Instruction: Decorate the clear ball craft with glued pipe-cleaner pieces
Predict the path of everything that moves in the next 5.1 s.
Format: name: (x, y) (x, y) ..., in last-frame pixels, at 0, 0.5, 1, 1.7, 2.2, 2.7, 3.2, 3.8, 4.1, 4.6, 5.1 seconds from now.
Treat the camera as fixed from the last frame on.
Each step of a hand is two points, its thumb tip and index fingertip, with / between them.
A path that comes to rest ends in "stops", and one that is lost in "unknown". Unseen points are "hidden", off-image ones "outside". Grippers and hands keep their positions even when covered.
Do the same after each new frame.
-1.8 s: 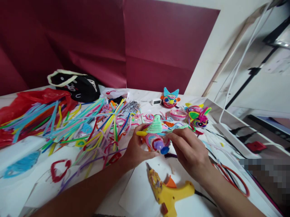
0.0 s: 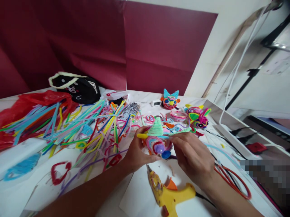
long light-blue pipe cleaner: (205, 145) (203, 143) (204, 144) (201, 140) (201, 141) (166, 133) (167, 134) (167, 134) (167, 134) (168, 134) (166, 137)
left hand: (162, 161)/(149, 128) (162, 162)/(148, 127) (161, 162)/(149, 125) (160, 162)/(153, 131) (162, 162)/(158, 135) (160, 161)/(149, 125) (161, 161)/(149, 125) (161, 161)/(150, 126) (161, 161)/(150, 126) (161, 162)/(151, 126) (150, 140)/(150, 127)
right hand: (177, 146)/(168, 143) (174, 148)/(166, 143) (175, 147)/(166, 141) (178, 147)/(166, 138) (179, 147)/(166, 138) (180, 146)/(163, 137) (181, 147)/(161, 138) (178, 148)/(160, 138) (178, 148)/(160, 138) (177, 147)/(161, 138) (174, 149)/(158, 139)

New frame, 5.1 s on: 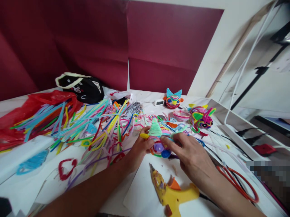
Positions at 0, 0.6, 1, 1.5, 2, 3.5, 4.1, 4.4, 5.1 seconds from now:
long light-blue pipe cleaner: (169, 136) (165, 138) (164, 138) (163, 136) (169, 138) (203, 141) stops
right hand: (177, 148)/(161, 139) (175, 147)/(160, 141) (173, 148)/(158, 142) (174, 148)/(164, 141) (174, 142)/(175, 145) (172, 144)/(182, 150) (170, 143)/(179, 149) stops

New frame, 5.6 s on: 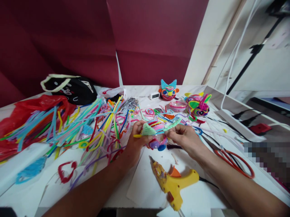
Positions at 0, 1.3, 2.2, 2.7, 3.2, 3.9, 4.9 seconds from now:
long light-blue pipe cleaner: (198, 131) (198, 136) (172, 132) (166, 127) (163, 126) (164, 126) (161, 128)
left hand: (153, 136)/(146, 125) (153, 138)/(146, 125) (150, 134)/(145, 124) (147, 131)/(147, 125) stops
right hand: (167, 134)/(172, 138) (167, 136)/(171, 140) (168, 135)/(171, 136) (173, 131)/(168, 132) (171, 132)/(166, 132) (171, 134)/(165, 130) (175, 133)/(163, 131)

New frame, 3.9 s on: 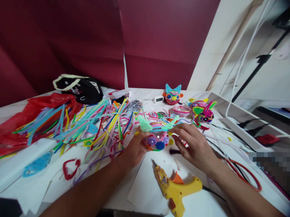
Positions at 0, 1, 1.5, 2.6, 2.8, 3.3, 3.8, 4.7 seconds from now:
long light-blue pipe cleaner: (169, 130) (166, 131) (164, 132) (185, 126) (186, 126) (166, 130) stops
left hand: (151, 133)/(153, 125) (152, 134)/(155, 126) (152, 134)/(155, 125) (150, 132)/(150, 131) stops

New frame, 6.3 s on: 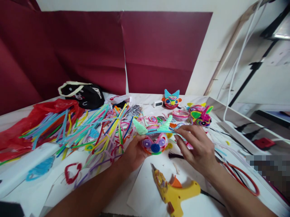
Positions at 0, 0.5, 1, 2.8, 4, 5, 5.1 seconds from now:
long light-blue pipe cleaner: (179, 134) (194, 139) (202, 144) (192, 136) stops
red-handled scissors: (228, 168) (228, 168) (228, 168) (242, 182) (182, 159) (180, 157) (180, 156)
right hand: (178, 138)/(174, 133) (220, 160)/(215, 156) (211, 205)/(196, 188) (244, 194)/(229, 168) (176, 159)/(174, 155) (175, 159)/(173, 151) (175, 159)/(173, 150)

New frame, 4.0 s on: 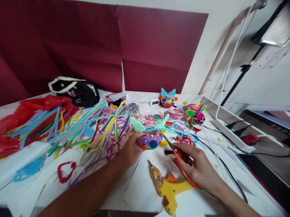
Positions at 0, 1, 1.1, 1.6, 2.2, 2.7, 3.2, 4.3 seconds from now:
long light-blue pipe cleaner: (186, 134) (187, 134) (187, 134) (186, 133) (181, 144) stops
red-handled scissors: (178, 154) (176, 152) (175, 151) (173, 151) (173, 152) (173, 151) (172, 151) (174, 155)
right hand: (172, 155)/(170, 151) (171, 155)/(169, 148) (171, 155)/(169, 147) (171, 155)/(169, 146) (172, 155)/(169, 147) (171, 155)/(168, 148) (171, 155)/(167, 154) (174, 161)/(166, 156)

